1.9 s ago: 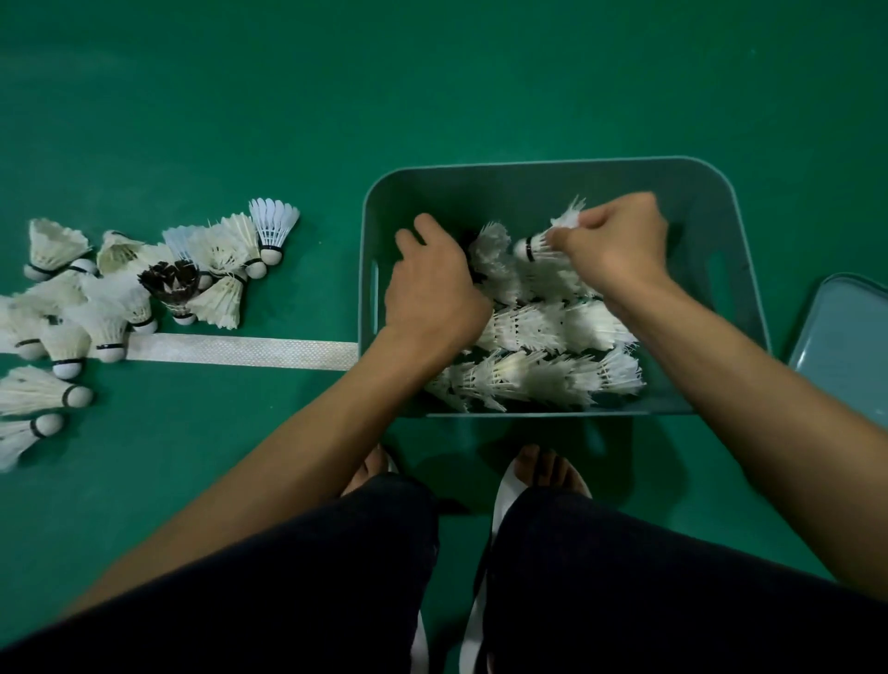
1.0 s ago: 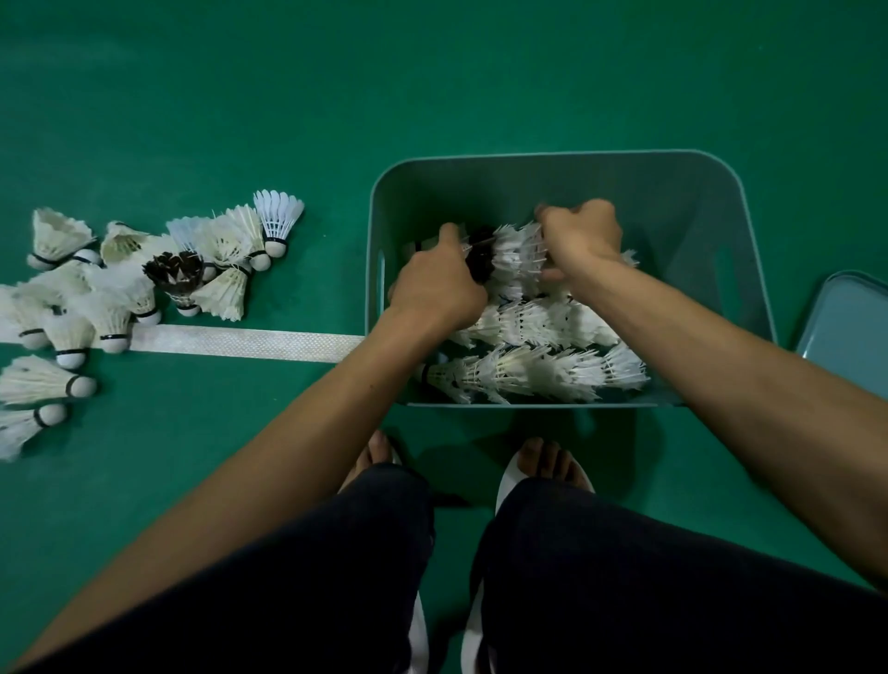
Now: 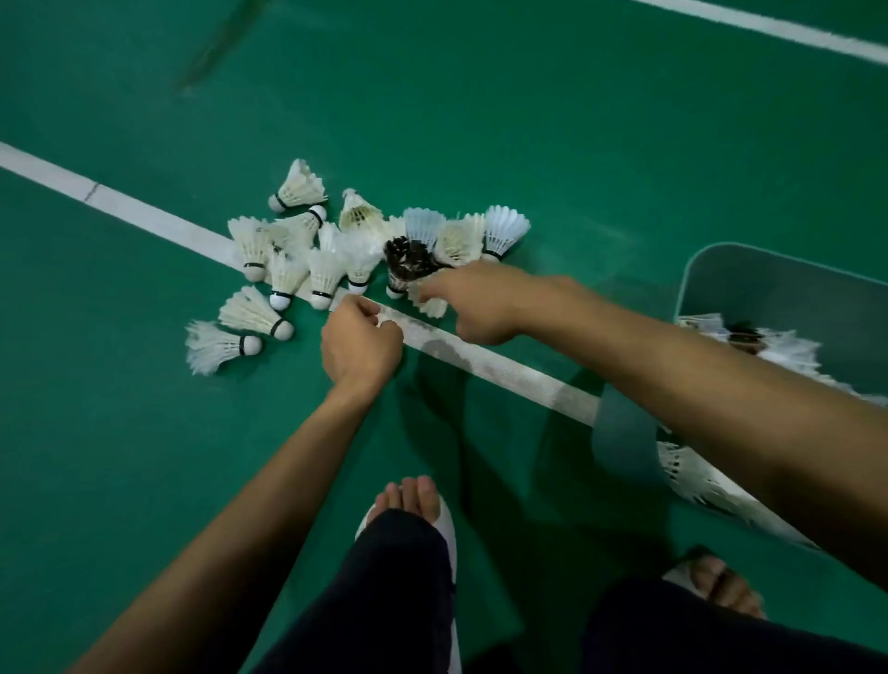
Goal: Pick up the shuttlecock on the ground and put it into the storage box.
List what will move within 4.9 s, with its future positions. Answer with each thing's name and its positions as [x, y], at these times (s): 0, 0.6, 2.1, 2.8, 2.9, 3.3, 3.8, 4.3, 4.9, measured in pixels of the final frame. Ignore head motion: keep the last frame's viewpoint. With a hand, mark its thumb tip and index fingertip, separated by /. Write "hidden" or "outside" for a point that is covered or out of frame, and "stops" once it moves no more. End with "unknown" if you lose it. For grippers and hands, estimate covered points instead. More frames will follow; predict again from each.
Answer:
cream feather shuttlecock: [431, 300] [461, 298] [867, 387] [789, 360] stops
black feather shuttlecock: [407, 260] [411, 256] [826, 476] [830, 455] [834, 446] outside [852, 378] [845, 374] [845, 374]
white feather shuttlecock: [457, 242] [457, 242] hidden hidden hidden hidden [741, 418] [758, 393] outside
left hand: [382, 327]/[380, 313] [424, 277]/[409, 287] [787, 497]/[766, 454] [807, 483]/[778, 437] [815, 474]/[780, 429] [835, 489]/[771, 455] [710, 431]/[708, 401] [748, 426]/[733, 391] [756, 426]/[749, 359]
right hand: [464, 311]/[423, 296] [492, 305]/[485, 301] outside [859, 344]/[844, 372] outside outside [871, 374]/[870, 378] outside outside

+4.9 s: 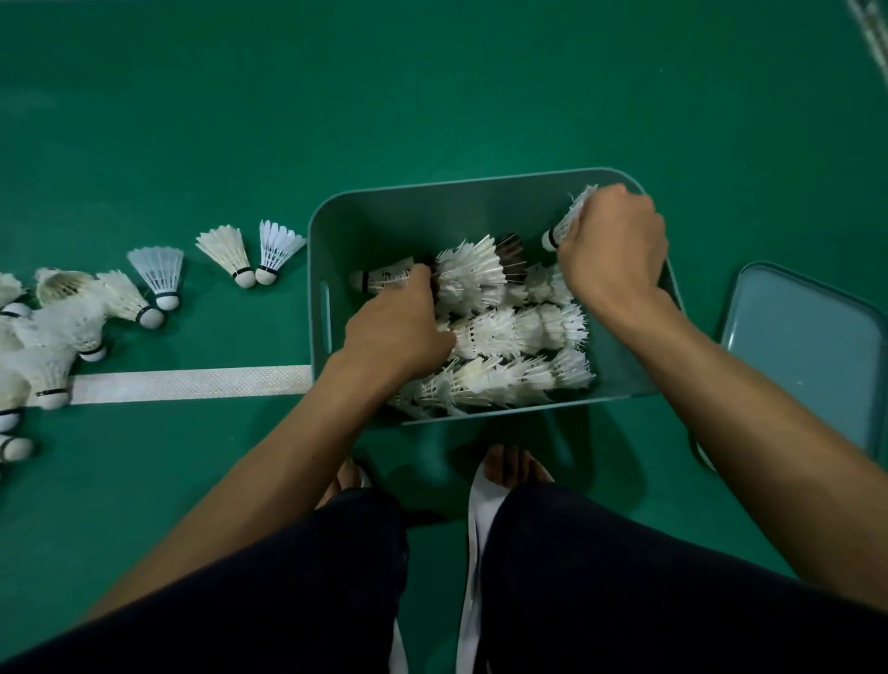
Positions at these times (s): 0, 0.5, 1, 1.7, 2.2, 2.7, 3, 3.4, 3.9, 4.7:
white feather shuttlecock: [570, 222] [532, 254] stops
bluish-white plastic shuttlecock: [276, 250] [276, 250] [276, 250] [261, 253] [241, 215] [260, 182] [344, 146] [601, 221] [557, 244] [544, 249]
pale blue plastic shuttlecock: [160, 274] [160, 274] [160, 274] [160, 274] [153, 280] [153, 260] [251, 203] [488, 327] [468, 345] [467, 335]
cream feather shuttlecock: [128, 299] [128, 299] [128, 299] [128, 299] [123, 283] [129, 274] [214, 196] [457, 284] [440, 316] [439, 303]
left hand: [449, 332]/[429, 279] [430, 311]/[435, 258] [365, 269]/[368, 247] [171, 293]/[122, 305] [165, 309]/[157, 315] [174, 279]/[173, 299] [253, 242]/[244, 246] [463, 334]/[415, 353] [449, 350]/[407, 367] [449, 361]/[428, 372]
right hand: [591, 226]/[592, 235] [530, 250]/[530, 249] [485, 191]/[479, 206] [251, 244]/[260, 238] [225, 188]/[244, 186] [265, 172]/[256, 176] [359, 149]/[379, 111] [630, 220]/[617, 213] [580, 242]/[581, 250] [506, 248]/[520, 268]

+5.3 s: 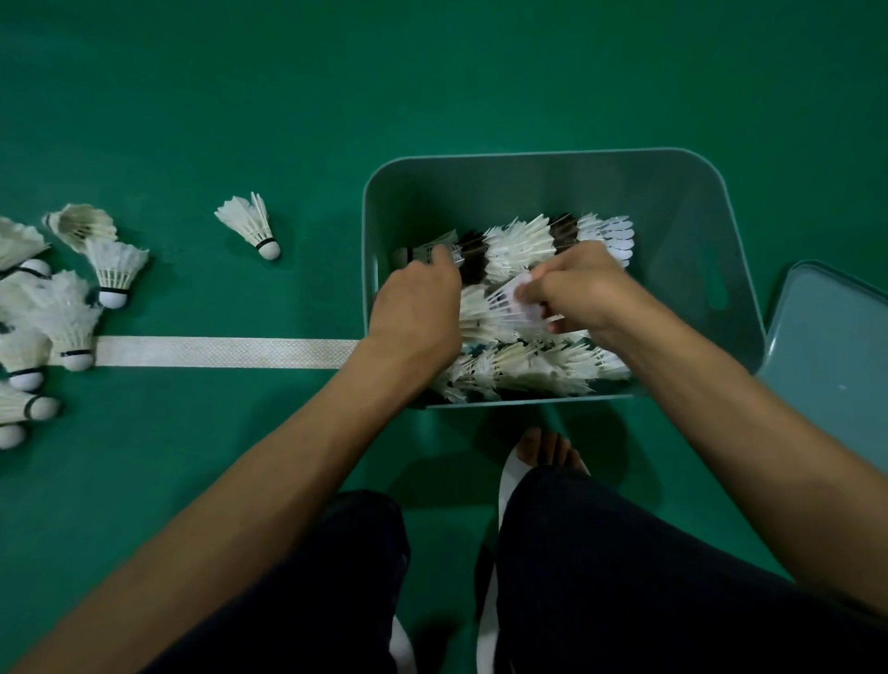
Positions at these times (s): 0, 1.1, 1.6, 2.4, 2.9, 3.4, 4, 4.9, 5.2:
pale blue plastic shuttlecock: [515, 302] hidden [456, 307] [456, 307] [456, 307] [456, 307] hidden hidden hidden
cream feather shuttlecock: [473, 308] [467, 310] [414, 311] [414, 311] [414, 311] [414, 311] hidden hidden hidden
cream feather shuttlecock: [248, 224] [248, 224] [248, 224] [265, 266] [235, 264] [281, 146] [550, 298] hidden hidden
white feather shuttlecock: [115, 271] [115, 271] [115, 271] [148, 261] [127, 310] [273, 229] [496, 318] [499, 291] [533, 271]
white feather shuttlecock: [72, 335] [72, 335] [72, 335] [72, 335] [54, 297] [187, 213] [466, 259] [463, 233] [499, 217]
left hand: [433, 315]/[437, 281] [416, 275]/[429, 264] [202, 290]/[204, 283] [146, 282]/[88, 251] [140, 308]/[119, 336] [290, 248]/[240, 286] [517, 349]/[472, 327] [523, 320]/[482, 299] [562, 321]/[519, 286]
right hand: [518, 299]/[527, 294] [520, 265]/[528, 277] [260, 180]/[253, 204] [239, 243]/[246, 247] [214, 234]/[216, 241] [286, 106]/[278, 69] [583, 286]/[587, 276] [552, 232]/[562, 265] [555, 279]/[568, 284]

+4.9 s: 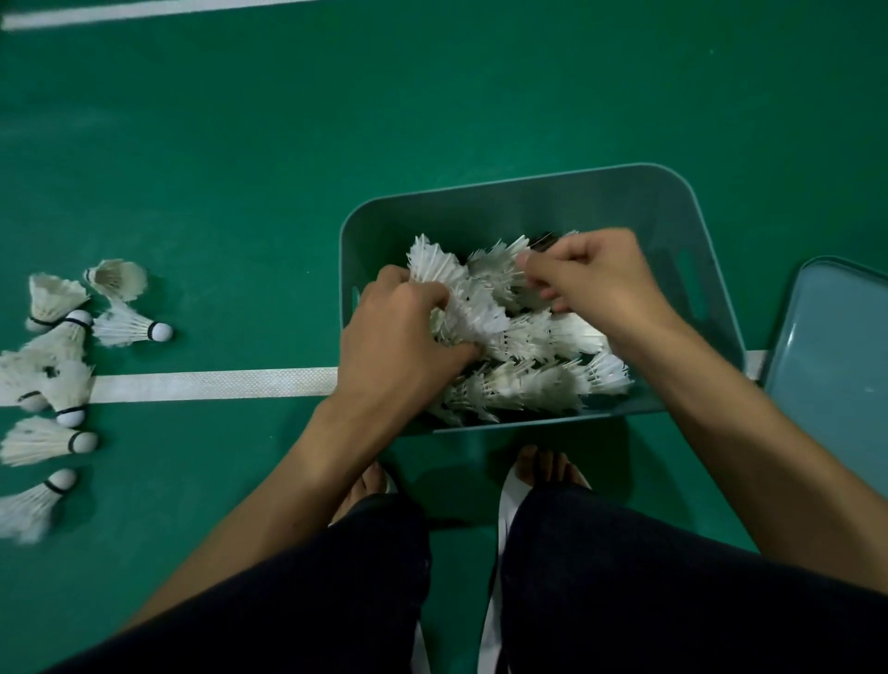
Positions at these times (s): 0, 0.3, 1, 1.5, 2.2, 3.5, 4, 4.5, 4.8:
white feather shuttlecock: [476, 315] [508, 295] [502, 336] hidden hidden hidden hidden hidden hidden
white feather shuttlecock: [433, 264] [466, 247] [470, 296] [535, 292] [514, 318] hidden hidden hidden hidden
white feather shuttlecock: [129, 327] [129, 327] [129, 327] [129, 327] [129, 327] [123, 330] [151, 293] [323, 203] [605, 283]
frayed white shuttlecock: [33, 507] [33, 507] [33, 507] [33, 507] [33, 507] [27, 491] [73, 400] [263, 312] [485, 323]
cream feather shuttlecock: [46, 441] [46, 441] [46, 441] [46, 441] [46, 441] [46, 441] [31, 435] [210, 272] [440, 253]
left hand: [493, 344]/[452, 326] [531, 343]/[488, 311] [465, 327]/[446, 289] [513, 340]/[492, 298] [416, 365]/[427, 341] [8, 471]/[10, 506] [62, 383]/[57, 415] [260, 332]/[224, 293] [483, 364]/[466, 293]
right hand: [516, 258]/[532, 287] [518, 304]/[529, 308] [508, 314]/[516, 326] [550, 281]/[561, 293] [525, 315]/[537, 316] [124, 330]/[78, 309] [115, 298]/[127, 297] [283, 185]/[309, 202] [631, 270]/[641, 282]

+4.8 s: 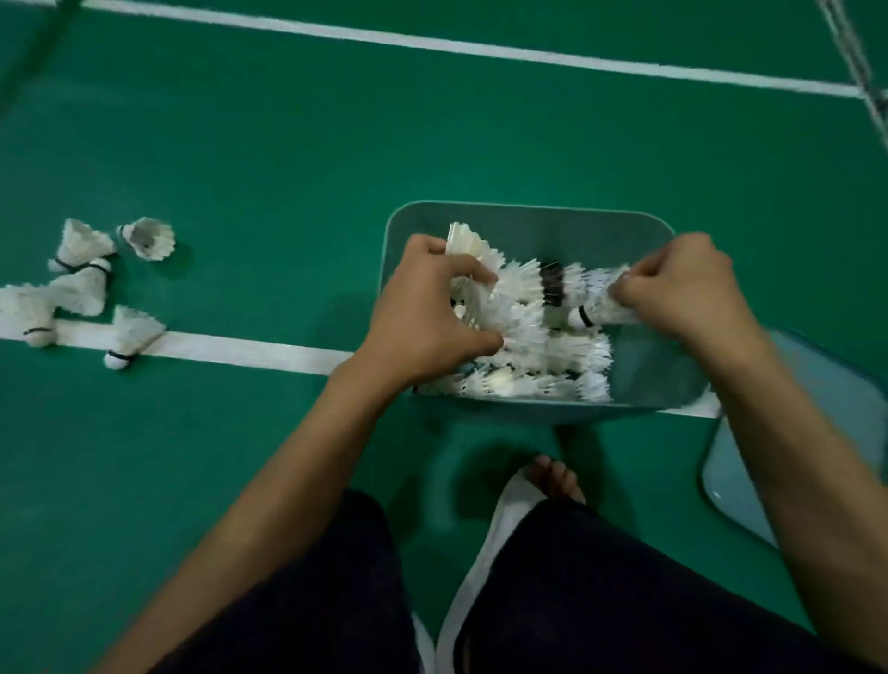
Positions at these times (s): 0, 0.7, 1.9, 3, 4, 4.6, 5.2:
white feather shuttlecock: [601, 304] [552, 326] hidden hidden hidden hidden hidden
frayed white shuttlecock: [502, 314] [543, 324] [573, 316] hidden hidden hidden hidden
cream feather shuttlecock: [470, 253] [498, 286] [506, 327] hidden hidden hidden hidden
white feather shuttlecock: [132, 336] [132, 336] [132, 336] [132, 336] [132, 336] [136, 334] [109, 263]
left hand: [501, 343]/[493, 284] [512, 361]/[525, 304] [514, 354]/[497, 308] [512, 371]/[513, 345] [474, 304]/[477, 290] [139, 342]/[89, 340] [103, 265]/[105, 284]
right hand: [626, 291]/[632, 304] [551, 308]/[560, 305] [576, 309]/[573, 310] [626, 321]/[630, 314] [566, 253]/[585, 260] [196, 277]/[197, 290] [134, 232]/[126, 233]

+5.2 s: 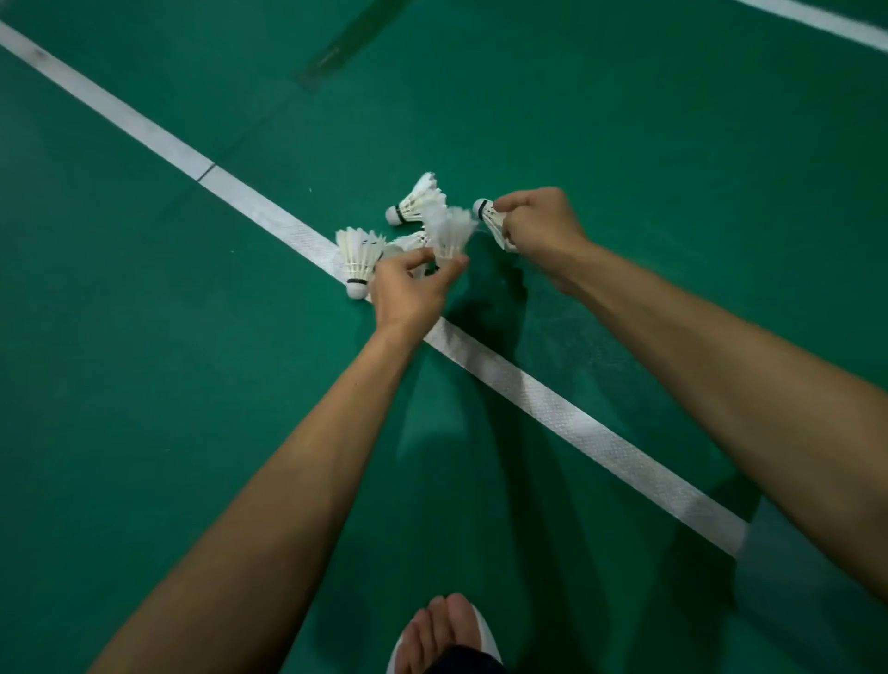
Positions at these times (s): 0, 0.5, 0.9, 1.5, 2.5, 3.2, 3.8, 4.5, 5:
cream feather shuttlecock: [495, 222] outside outside outside outside outside outside hidden hidden
white feather shuttlecock: [448, 235] outside outside outside outside [876, 648] hidden hidden hidden
white feather shuttlecock: [409, 247] outside hidden hidden outside outside outside outside outside
left hand: [467, 252]/[445, 263] outside outside outside outside outside outside [883, 636]/outside [871, 613]/[879, 587]
right hand: [510, 224]/[494, 217] outside outside outside outside outside outside outside outside

